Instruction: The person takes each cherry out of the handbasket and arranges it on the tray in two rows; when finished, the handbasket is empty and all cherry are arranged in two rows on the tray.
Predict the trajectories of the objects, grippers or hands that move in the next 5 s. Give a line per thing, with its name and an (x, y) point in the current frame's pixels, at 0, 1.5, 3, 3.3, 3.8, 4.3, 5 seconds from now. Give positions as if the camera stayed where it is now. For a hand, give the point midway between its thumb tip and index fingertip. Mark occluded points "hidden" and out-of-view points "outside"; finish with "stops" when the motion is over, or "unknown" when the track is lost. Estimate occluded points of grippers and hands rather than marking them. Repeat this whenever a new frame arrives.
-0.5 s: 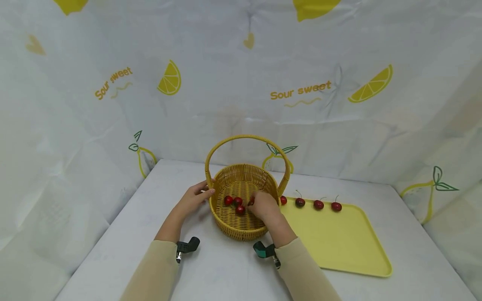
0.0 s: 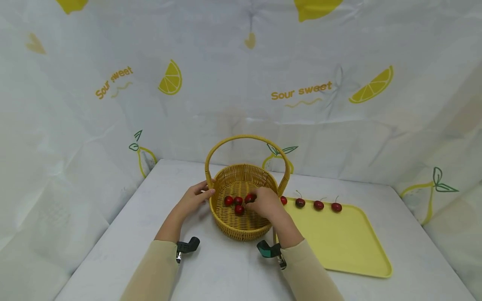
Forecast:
red cherry: (250, 198) (297, 190) (285, 216) stops
red cherry: (239, 210) (239, 210) (239, 210) (239, 210) (239, 210) (239, 210) (229, 215)
right hand: (253, 202) (300, 194) (302, 199) (296, 194) (262, 199) (245, 211) (237, 217)

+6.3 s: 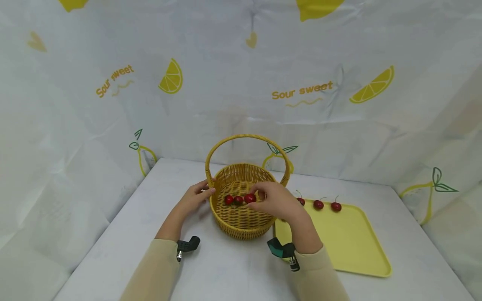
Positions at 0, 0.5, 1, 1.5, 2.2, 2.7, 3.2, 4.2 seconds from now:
red cherry: (250, 198) (279, 190) (306, 196) (304, 216) (299, 216) stops
right hand: (254, 204) (285, 195) (310, 199) (310, 220) (309, 213) (305, 200) (274, 195) (242, 209)

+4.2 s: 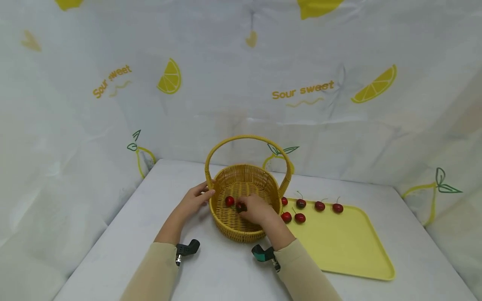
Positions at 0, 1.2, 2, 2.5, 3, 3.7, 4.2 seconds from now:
dark red cherry: (241, 207) (266, 196) (322, 201) (322, 218) stops
right hand: (243, 211) (268, 198) (324, 203) (327, 221) (325, 217) (305, 192) (269, 196)

